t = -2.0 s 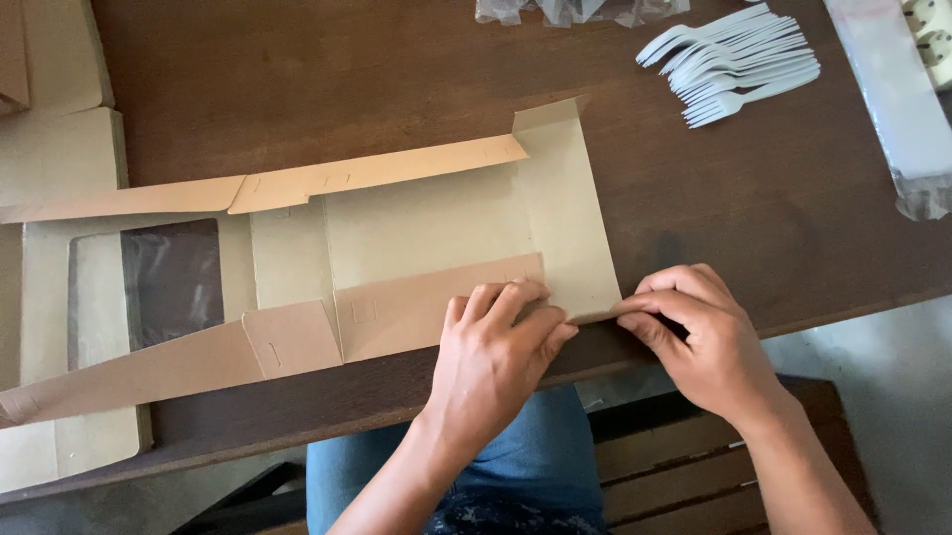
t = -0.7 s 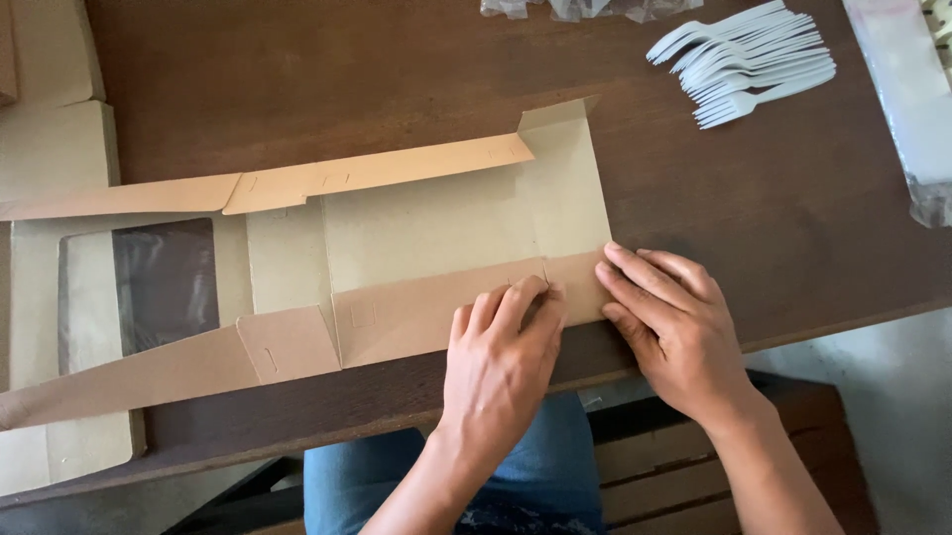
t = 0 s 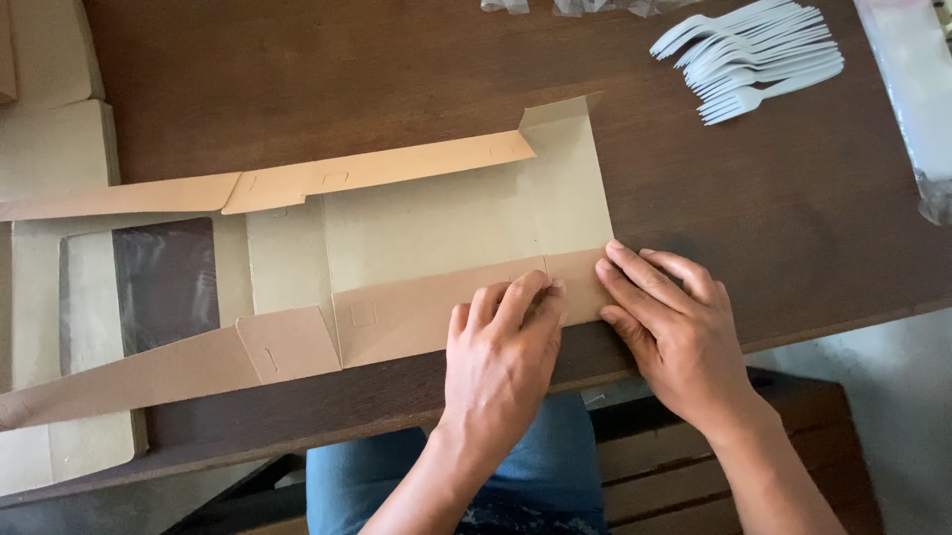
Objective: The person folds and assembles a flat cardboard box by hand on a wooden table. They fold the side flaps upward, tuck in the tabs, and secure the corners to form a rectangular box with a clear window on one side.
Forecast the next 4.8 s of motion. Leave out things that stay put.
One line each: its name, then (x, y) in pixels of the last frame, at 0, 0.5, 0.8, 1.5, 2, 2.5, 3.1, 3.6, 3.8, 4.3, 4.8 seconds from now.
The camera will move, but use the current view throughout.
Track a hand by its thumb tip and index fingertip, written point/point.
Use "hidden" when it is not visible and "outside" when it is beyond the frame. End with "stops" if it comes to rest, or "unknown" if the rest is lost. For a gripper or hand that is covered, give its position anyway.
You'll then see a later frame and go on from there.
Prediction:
right hand: (606, 310)/(600, 269) (605, 308)/(598, 267) (603, 308)/(600, 267) (604, 307)/(600, 265) (604, 308)/(601, 266) (588, 343)/(566, 325) (596, 363)/(566, 324) (602, 361)/(581, 325) (605, 368)/(581, 326) (614, 365)/(599, 322) (613, 364)/(610, 322)

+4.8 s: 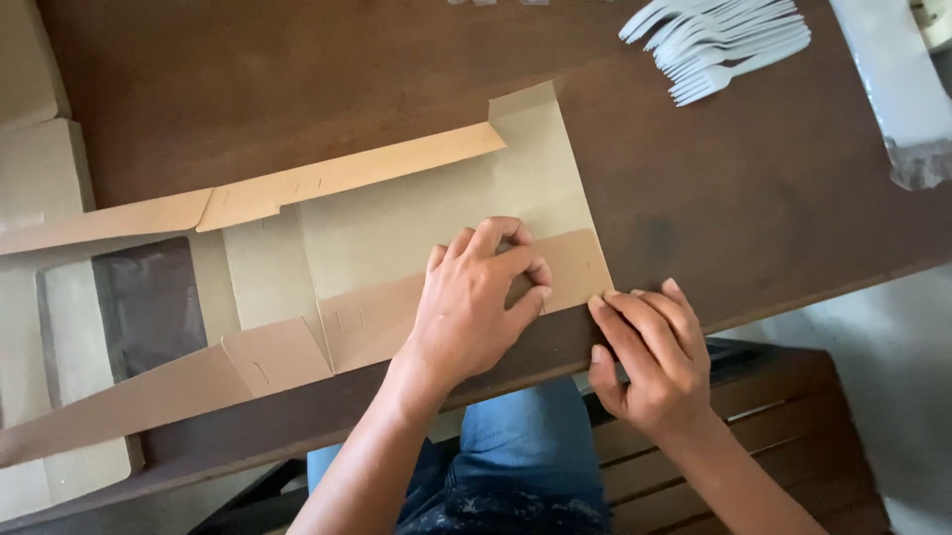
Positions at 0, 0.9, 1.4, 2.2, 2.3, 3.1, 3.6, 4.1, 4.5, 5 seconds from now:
brown cardboard box with clear window: (344, 254) (345, 254) (347, 254) (346, 256) (345, 255) (348, 254) (347, 257) (347, 257) (350, 259) (416, 297)
left hand: (539, 286)/(537, 291) (540, 295)/(547, 262) (544, 300)/(547, 263) (542, 291)/(548, 262) (543, 293)/(548, 261) (545, 296)/(549, 262) (546, 293)/(550, 263) (539, 291)/(551, 263) (565, 318)/(554, 247) (576, 436)/(611, 421)
right hand: (599, 346)/(595, 304) (584, 339)/(571, 307) (622, 323)/(609, 295) (558, 354)/(546, 314) (560, 350)/(549, 314) (632, 327)/(623, 297) (549, 357)/(545, 313) (600, 330)/(594, 300) (633, 333)/(621, 300) (713, 335)/(786, 259)

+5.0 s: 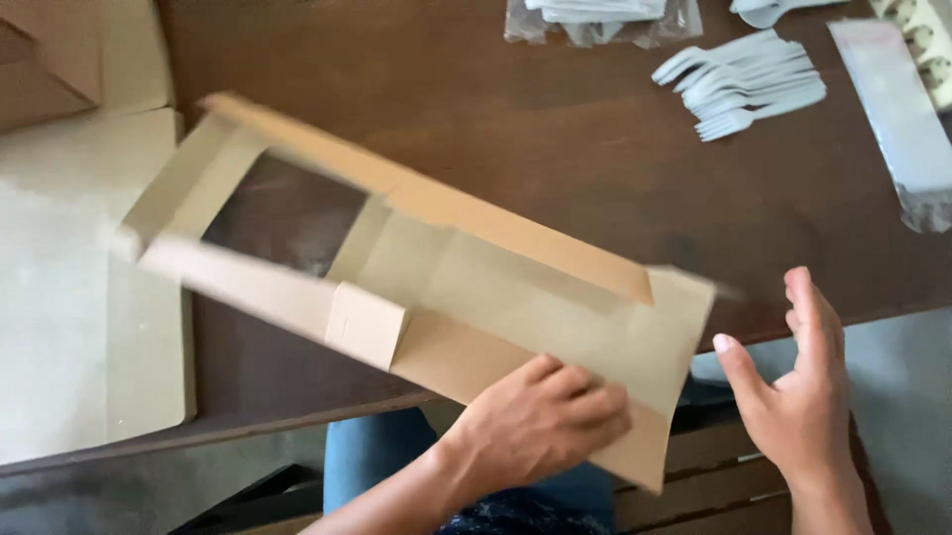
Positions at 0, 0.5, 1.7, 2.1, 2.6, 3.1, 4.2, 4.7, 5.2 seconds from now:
brown cardboard box with clear window: (454, 285) (482, 181) (352, 195) (366, 191) (375, 186) stops
left hand: (593, 427)/(627, 415) (440, 390)/(466, 325) (302, 330)/(310, 303) (302, 351)/(332, 326) (323, 351)/(342, 331) (373, 422)/(337, 327) (331, 337)/(356, 297) (348, 338)/(315, 278) (370, 341)/(292, 274)
right hand: (728, 344)/(798, 275) (633, 354)/(632, 304) (459, 298)/(460, 274) (541, 235)/(529, 238) (554, 254)/(554, 235) (567, 329)/(543, 285) (528, 294)/(507, 253) (531, 293)/(528, 263) (529, 295)/(523, 261)

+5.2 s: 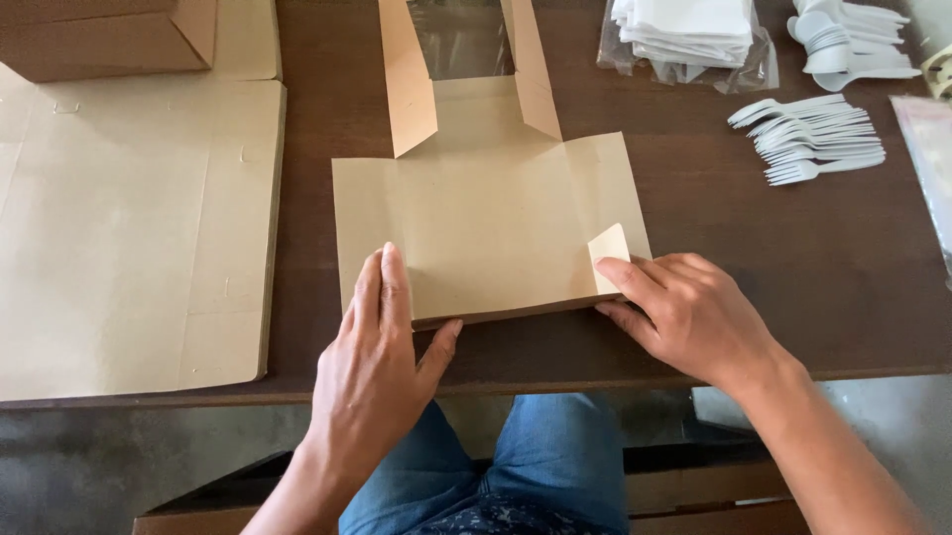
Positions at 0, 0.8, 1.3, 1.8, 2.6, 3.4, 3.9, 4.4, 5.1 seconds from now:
brown cardboard box with clear window: (482, 178) (492, 175) (498, 169) (501, 168) (496, 169) (484, 169) (480, 172) stops
left hand: (457, 325)/(392, 251) (475, 308)/(488, 262) (616, 302)/(594, 266) (600, 278)/(564, 291) (569, 269)/(554, 303) (541, 323)/(527, 317) (550, 285)/(540, 278) (570, 306)/(558, 287) (569, 302)/(554, 292)
right hand: (604, 305)/(606, 271) (600, 308)/(593, 272) (667, 292)/(707, 229) (628, 289)/(629, 245) (595, 289)/(595, 243) (602, 303)/(608, 254) (596, 302)/(601, 256) (587, 296)/(590, 262) (597, 292)/(600, 261)

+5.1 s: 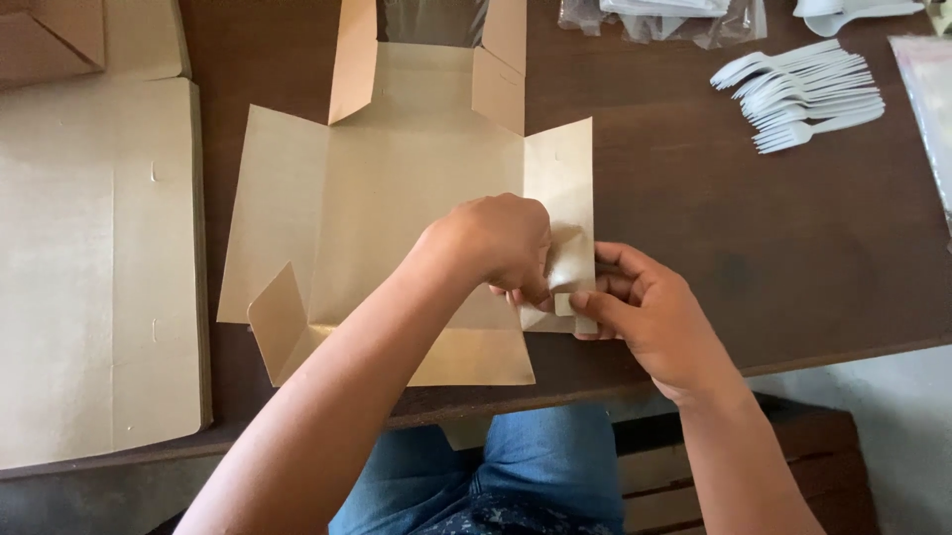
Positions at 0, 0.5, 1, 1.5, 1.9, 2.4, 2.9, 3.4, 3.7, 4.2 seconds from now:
brown cardboard box with clear window: (422, 163) (432, 162) (441, 168) (463, 161) (473, 159) (469, 159) (466, 161) stops
left hand: (542, 307)/(525, 296) (523, 265)/(484, 272) (535, 307)/(520, 311) (532, 285)/(523, 306) (543, 282)/(525, 307) (532, 280)/(520, 306) (531, 278)/(521, 306) (535, 278)/(528, 299) (529, 271)/(523, 297) (531, 271)/(525, 293)
right hand: (570, 297)/(574, 258) (571, 295)/(565, 275) (572, 296)/(558, 268) (562, 290)/(558, 257) (557, 287)/(548, 256) (551, 288)/(547, 252) (548, 288)/(549, 254) (542, 288)/(547, 255) stops

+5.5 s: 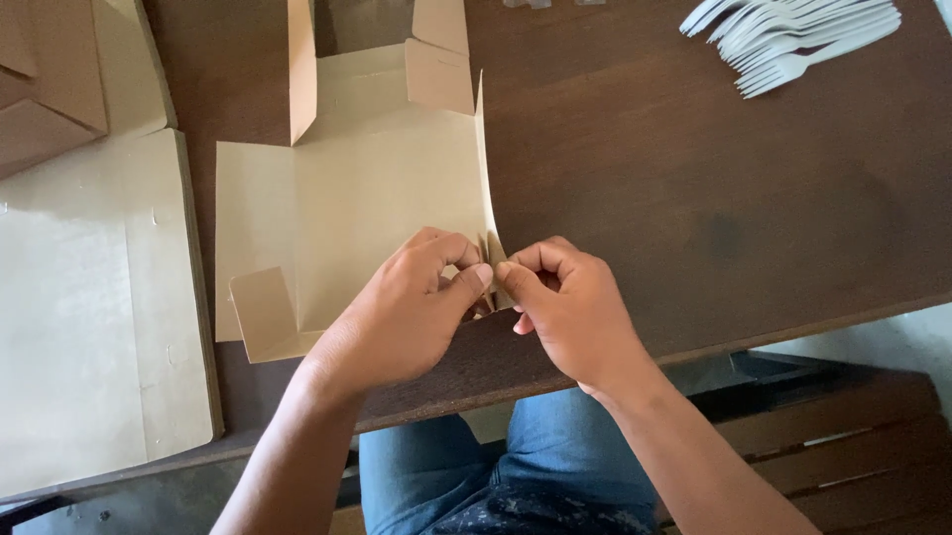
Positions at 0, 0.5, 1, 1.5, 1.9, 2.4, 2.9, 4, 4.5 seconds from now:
brown cardboard box with clear window: (385, 165) (380, 166) (376, 168) (375, 169) (370, 169) (360, 171) stops
left hand: (473, 268)/(474, 298) (472, 265)/(471, 296) (469, 270)/(471, 298) (468, 272)/(469, 300) (463, 272)/(474, 283) (476, 274)/(472, 286) (454, 285)/(477, 297) (453, 278)/(455, 284) (459, 289)/(451, 304)
right hand: (500, 271)/(500, 285) (494, 269)/(500, 296) (489, 275)/(493, 297) (486, 287)/(493, 310) (490, 288)/(492, 308) (499, 265)/(452, 248) (505, 270)/(515, 310) (484, 293)/(488, 263) (482, 288)/(483, 265)

